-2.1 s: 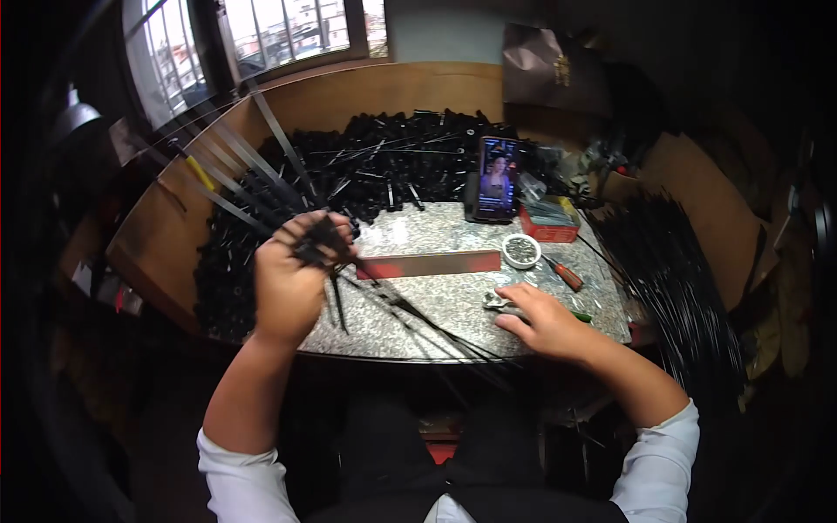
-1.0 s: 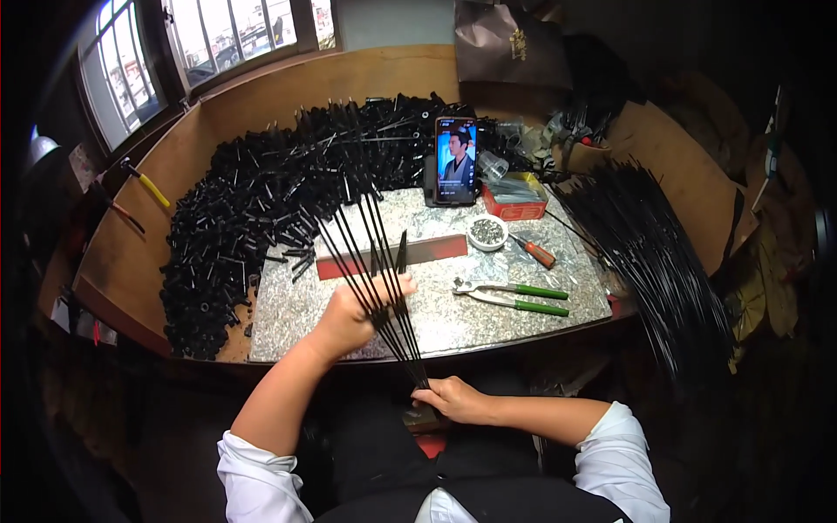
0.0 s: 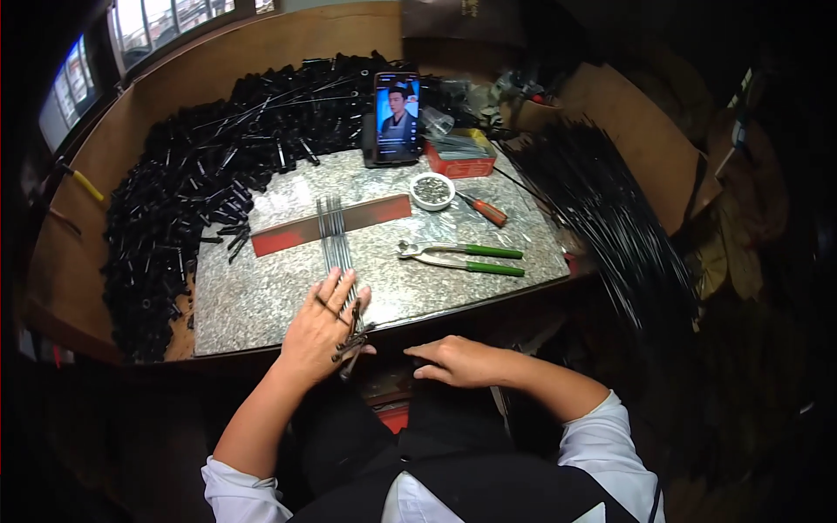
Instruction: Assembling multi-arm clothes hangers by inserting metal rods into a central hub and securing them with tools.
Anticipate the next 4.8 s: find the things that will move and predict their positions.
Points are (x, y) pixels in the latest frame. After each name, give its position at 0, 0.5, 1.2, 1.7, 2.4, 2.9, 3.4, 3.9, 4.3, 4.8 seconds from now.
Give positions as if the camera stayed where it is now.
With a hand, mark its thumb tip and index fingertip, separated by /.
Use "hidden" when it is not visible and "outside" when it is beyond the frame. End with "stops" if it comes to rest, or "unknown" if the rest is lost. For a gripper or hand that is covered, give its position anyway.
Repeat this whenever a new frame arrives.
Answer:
bundle of black metal ribs: (343, 285) (338, 276) (332, 277) stops
single black metal rib: hidden hidden (609, 133) (430, 139) (341, 277) (363, 269) hidden hidden hidden hidden
left hand: (372, 352)/(364, 292) (370, 347)/(355, 284) (365, 346)/(343, 287) (364, 345)/(338, 287) (366, 348)/(348, 284) (365, 346)/(355, 300) (364, 350)/(357, 301) (364, 344)/(345, 286) (366, 358)/(345, 286) (335, 318)/(348, 283)
right hand: (421, 374)/(411, 352) (579, 221)/(579, 223) (613, 179)/(622, 190) (442, 201)/(448, 211) (374, 354)/(379, 351) (408, 358)/(404, 350) (476, 142)/(480, 138) (480, 156)/(477, 154) (483, 144)/(481, 144) (441, 162)/(434, 156)

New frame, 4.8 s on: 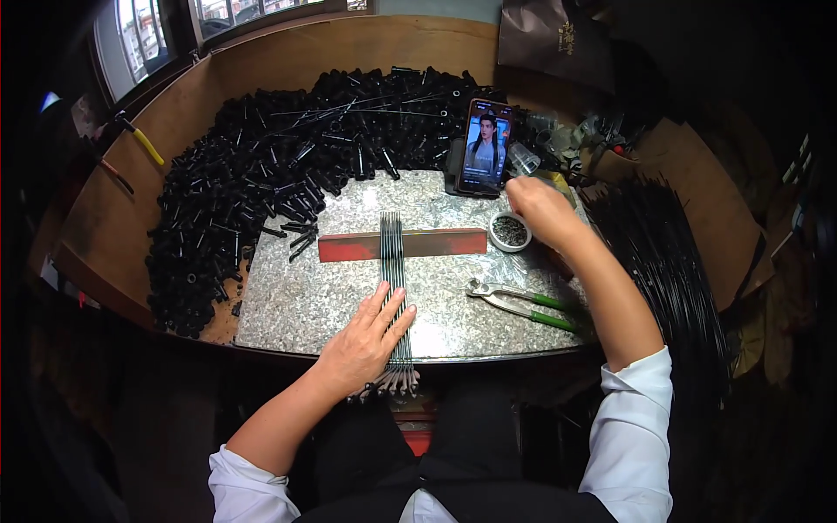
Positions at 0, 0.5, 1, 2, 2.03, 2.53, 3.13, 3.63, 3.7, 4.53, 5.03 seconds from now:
left hand: (390, 339)/(411, 308) (391, 341)/(411, 307) (390, 343)/(412, 308) (390, 344)/(415, 309) (390, 345)/(416, 309) (393, 344)/(415, 307) (394, 344)/(414, 308) (391, 343)/(414, 307) (392, 343)/(414, 307) (392, 344)/(414, 308) (405, 375)/(417, 307)
right hand: (522, 202)/(517, 194) (443, 228)/(422, 217) (442, 227)/(419, 215) (444, 224)/(439, 223) (443, 224)/(437, 222) (424, 221)/(425, 206) (554, 197)/(551, 194) (555, 200)/(553, 196) (557, 199)/(555, 196) (561, 190)/(562, 184) (482, 208)/(465, 199)

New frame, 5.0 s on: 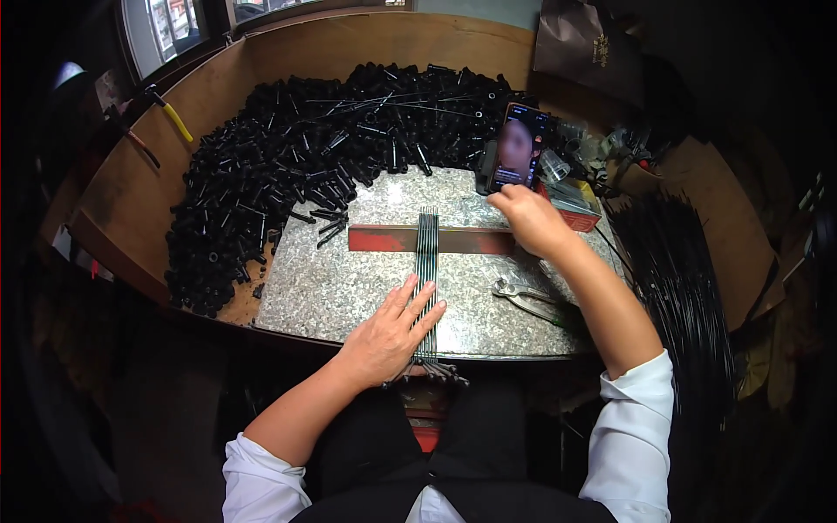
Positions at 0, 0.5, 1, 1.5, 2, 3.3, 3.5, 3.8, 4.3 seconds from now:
thin silver wire: hidden (454, 213) (449, 214) (448, 213) (443, 213) stops
left hand: (425, 369)/(443, 303) (416, 335)/(441, 302) (417, 338)/(440, 303) (415, 339)/(440, 303) (417, 340)/(440, 304) (423, 367)/(442, 303) stops
right hand: (511, 210)/(496, 200) (476, 221)/(459, 206) (474, 220)/(456, 207) (473, 220)/(454, 206) (472, 220)/(449, 206) (463, 219)/(445, 205) stops

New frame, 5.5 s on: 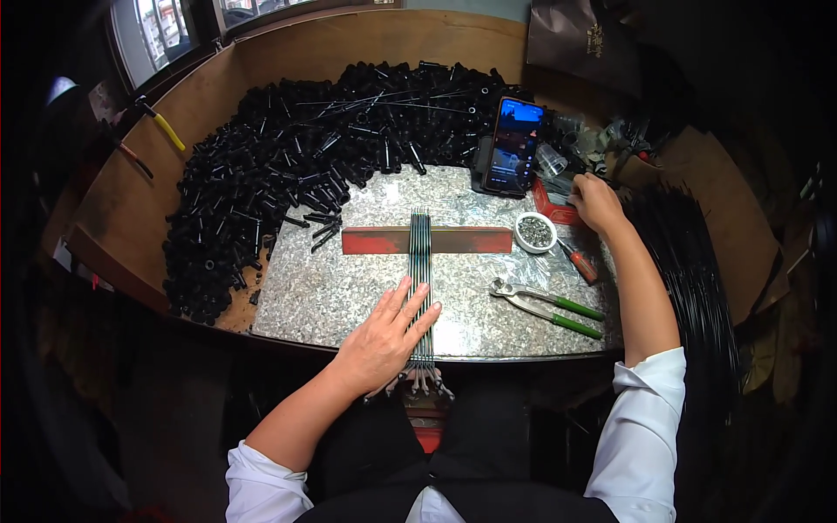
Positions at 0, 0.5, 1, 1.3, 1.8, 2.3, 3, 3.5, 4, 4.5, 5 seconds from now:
bundle of black metal ribs: (421, 295) (419, 308) (424, 352) (428, 351) (426, 348) (427, 356) (428, 358) (429, 355) (425, 361) stops
thin silver wire: hidden hidden (475, 364) (462, 365) (476, 355) (475, 356) (471, 354) (478, 352) (480, 359) (450, 375) (411, 379)
left hand: (411, 336)/(435, 305) (435, 397)/(445, 315) (454, 374)/(465, 338) (441, 370)/(447, 344) (440, 358)/(452, 319) (443, 366)/(454, 337) (450, 368)/(454, 339) (446, 363)/(458, 339) (458, 379)/(470, 356) (463, 407)/(465, 362) (464, 422)/(468, 368)
right hand: (576, 194)/(580, 191) (540, 252)/(545, 245) (520, 380)/(496, 366) (517, 378)/(485, 369) (518, 364)/(498, 355) (517, 369)/(501, 358) (522, 364)/(502, 354) (527, 361)/(507, 351) (530, 363)/(509, 357) (527, 378)/(490, 380) (480, 414)/(463, 386)

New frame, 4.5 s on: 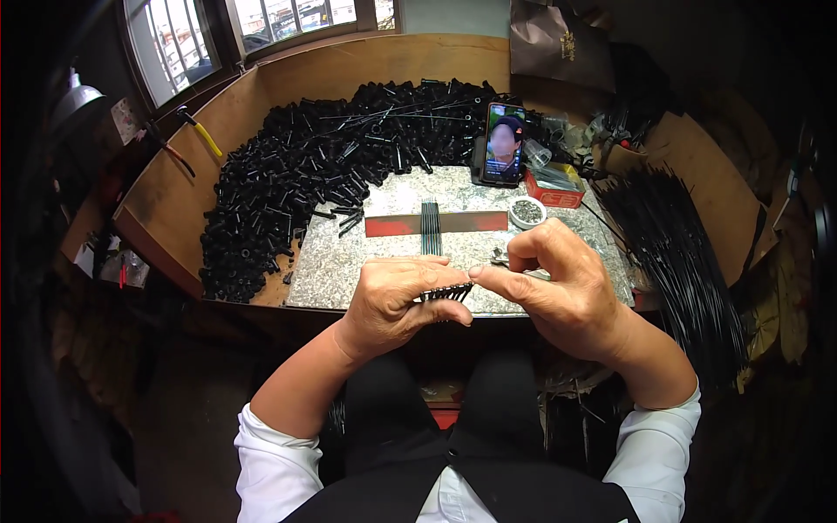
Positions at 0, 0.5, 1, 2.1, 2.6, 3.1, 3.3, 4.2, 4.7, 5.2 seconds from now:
bundle of black metal ribs: (432, 275) (429, 277) (431, 274) (385, 305) (527, 269) (458, 314) (449, 317) (445, 335) (454, 370) (448, 360)
thin silver wire: (451, 284) (423, 295) hidden hidden hidden hidden hidden hidden hidden hidden
left hand: (465, 318)/(463, 279) (467, 333)/(466, 283) (448, 345)/(450, 295) (382, 284)/(392, 291) (444, 352)/(455, 339) (396, 349)/(415, 331) (377, 322)/(384, 287) (458, 288)/(473, 272) (372, 296)/(378, 228) (425, 301)/(434, 296)
right hand: (511, 285)/(478, 272) (475, 307)/(456, 264) (439, 307)/(439, 284) (422, 361)/(409, 343) (524, 246)/(504, 262) (439, 355)/(439, 341) (435, 363)/(442, 355) (465, 366)/(431, 342) (442, 325)/(438, 329) (438, 330)/(432, 335)

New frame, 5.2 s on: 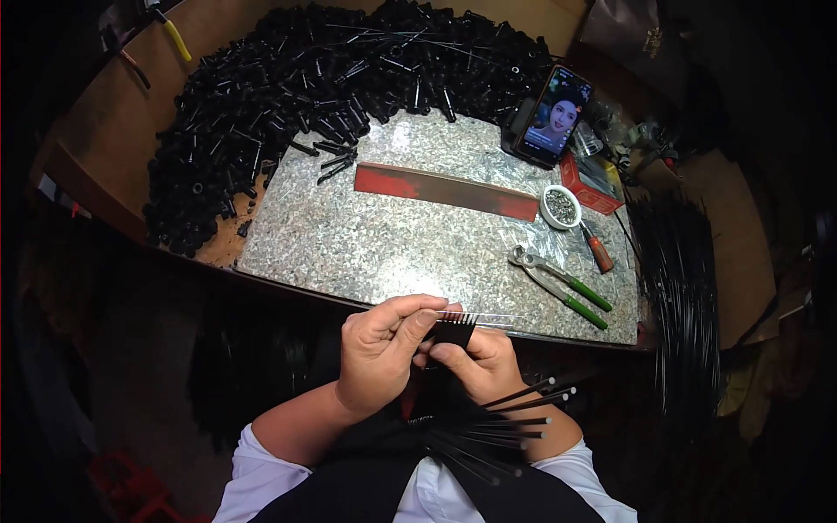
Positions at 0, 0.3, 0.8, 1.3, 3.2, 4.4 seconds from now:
thin silver wire: (473, 314) (473, 314) (453, 301) (468, 303) (458, 291) (449, 287)
left hand: (427, 314)/(439, 305) (425, 311)/(438, 304) (418, 309)/(420, 282) (318, 250)/(314, 239) (420, 264)/(431, 238) (422, 268)/(436, 239)
right hand: (433, 347)/(424, 348) (430, 348)/(422, 348) (437, 340)/(429, 335) (446, 336)/(434, 341) (441, 327)/(428, 332) (441, 321)/(426, 330)

